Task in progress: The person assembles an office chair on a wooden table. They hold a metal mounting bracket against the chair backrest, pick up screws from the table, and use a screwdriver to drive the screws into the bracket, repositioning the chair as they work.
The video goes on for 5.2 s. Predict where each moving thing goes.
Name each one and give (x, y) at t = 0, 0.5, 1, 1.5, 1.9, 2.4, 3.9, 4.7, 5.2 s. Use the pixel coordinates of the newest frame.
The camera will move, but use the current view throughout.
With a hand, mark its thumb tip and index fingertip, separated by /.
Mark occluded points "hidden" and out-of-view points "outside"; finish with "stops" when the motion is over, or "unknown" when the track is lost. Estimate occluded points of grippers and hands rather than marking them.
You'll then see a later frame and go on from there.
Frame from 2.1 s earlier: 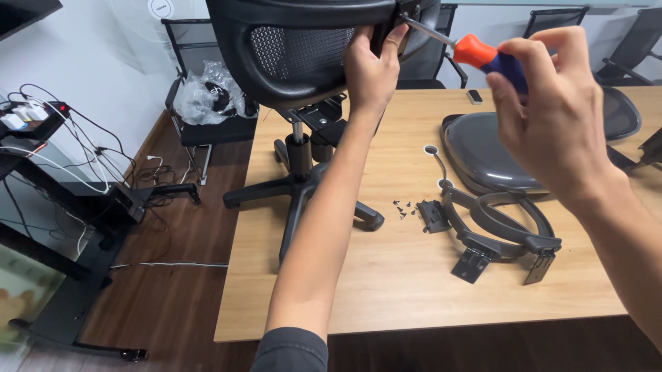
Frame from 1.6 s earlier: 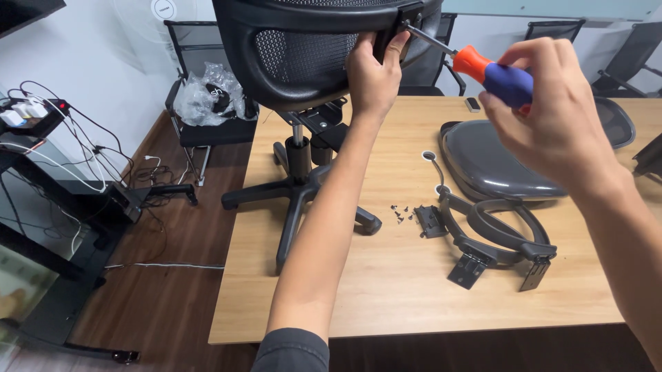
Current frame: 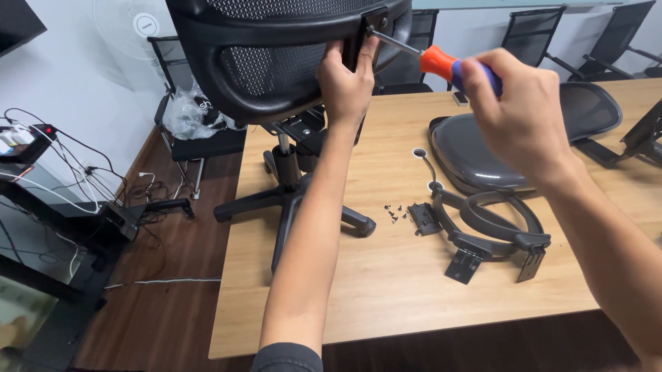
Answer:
right hand: (460, 69)/(475, 60) (465, 81)/(483, 53) (459, 100)/(483, 63) (471, 61)/(476, 65) (466, 81)/(480, 65) (458, 89)/(473, 62) (473, 53)/(457, 85) (462, 66)/(447, 88) (464, 64)/(456, 70)

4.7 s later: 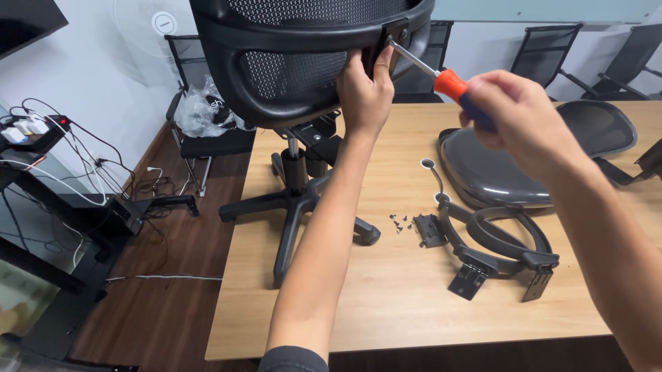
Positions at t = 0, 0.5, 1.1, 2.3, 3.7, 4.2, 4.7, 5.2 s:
orange and blue screwdriver: (450, 85) (455, 80) (459, 74) (464, 70) (456, 75) (448, 79) (452, 72) (452, 75)
right hand: (480, 78)/(463, 99) (482, 76)/(474, 82) (468, 90)/(478, 63) (481, 100)/(509, 62) (464, 84)/(480, 68) (447, 100)/(467, 82) (456, 83)/(456, 93) (459, 85)/(457, 105)

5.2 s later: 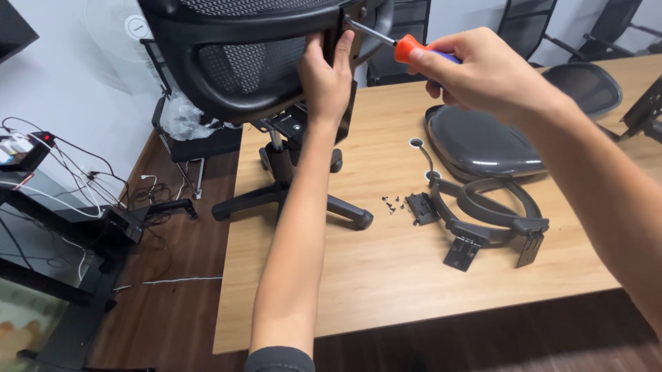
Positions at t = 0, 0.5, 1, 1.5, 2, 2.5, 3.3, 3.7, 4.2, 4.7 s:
orange and blue screwdriver: (409, 50) (441, 152) (425, 247) (421, 263) (424, 247) (425, 181) (430, 155) (410, 158) (406, 136) (397, 122)
black mesh-back office chair: (269, 79) (260, 93) stops
small dark screw: (349, 21) hidden hidden hidden hidden hidden (331, 24) stops
small dark screw: hidden hidden hidden (406, 238) (406, 238) (389, 156) (367, 133) (347, 129) (345, 94) (331, 82)
left hand: (350, 30)/(342, 23) (376, 159)/(378, 149) (403, 239)/(405, 236) (416, 249)/(406, 240) (405, 239)/(402, 241) (384, 157)/(393, 152) (359, 133)/(368, 128) (337, 132)/(347, 125) (333, 92)/(350, 89) (324, 89)/(338, 76)
right hand: (415, 59)/(418, 80) (441, 159)/(444, 160) (423, 257)/(429, 255) (419, 270)/(425, 269) (421, 254)/(425, 253) (421, 190)/(423, 177) (434, 173)/(425, 138) (410, 175)/(405, 139) (412, 155)/(418, 131) (406, 142)/(410, 116)

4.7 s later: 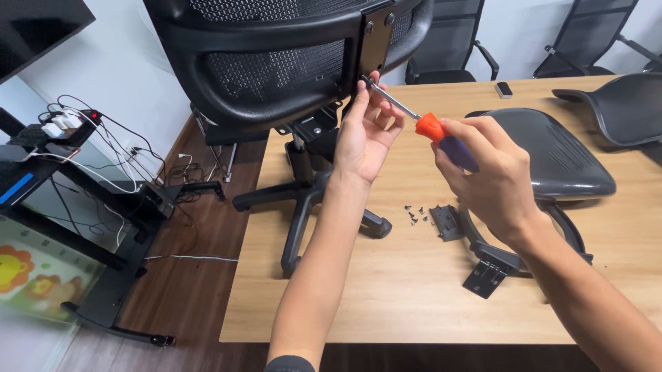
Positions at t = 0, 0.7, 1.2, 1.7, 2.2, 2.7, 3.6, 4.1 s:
orange and blue screwdriver: (430, 127) (425, 117) (436, 112) (437, 106) (436, 103) (434, 107) (434, 104) (428, 94)
left hand: (359, 87)/(375, 75) (371, 90)/(343, 36) (378, 82)/(357, 36) (373, 78)/(355, 34) (378, 79)/(355, 33) (377, 76)/(354, 31) (374, 76)/(354, 31) (376, 74)/(354, 26)
right hand: (437, 148)/(444, 122) (440, 134)/(438, 114) (442, 129)/(449, 115) (449, 117)/(449, 124) (441, 117)/(452, 98) (445, 128)/(455, 100) (468, 109)/(462, 136) (436, 114)/(452, 92)

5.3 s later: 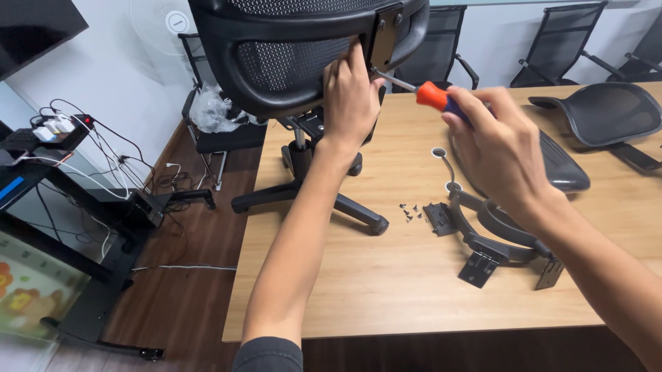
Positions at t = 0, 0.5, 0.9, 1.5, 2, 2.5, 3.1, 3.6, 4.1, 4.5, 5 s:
orange and blue screwdriver: (431, 96) (430, 102) (436, 97) (434, 95) (424, 104) (424, 109) (432, 93) (432, 95) (428, 102) (436, 93) (432, 99)
black mesh-back office chair: (308, 80) (309, 77) (311, 78) (311, 76) (309, 77) (309, 77) (310, 73) (309, 62) (309, 57) (311, 54) (309, 60)
right hand: (448, 117)/(454, 89) (446, 133)/(454, 101) (482, 80)/(456, 103) (448, 119)/(458, 92) (437, 129)/(450, 105) (462, 104)/(436, 118) (449, 105)/(457, 87) (444, 117)/(460, 90) (446, 108)/(448, 112) (446, 115)/(463, 93) (445, 126)/(458, 94)

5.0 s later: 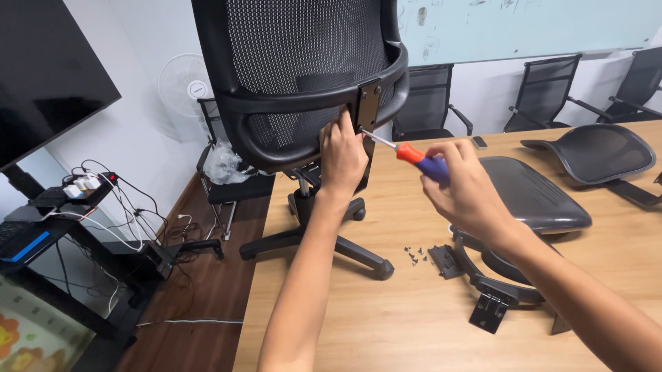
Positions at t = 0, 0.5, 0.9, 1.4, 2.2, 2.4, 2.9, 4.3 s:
right hand: (423, 177)/(430, 150) (421, 166)/(428, 163) (431, 158)/(433, 183) (422, 167)/(432, 144) (440, 145)/(442, 176) (439, 139)/(433, 160) (443, 149)/(437, 169) (424, 160)/(434, 153)

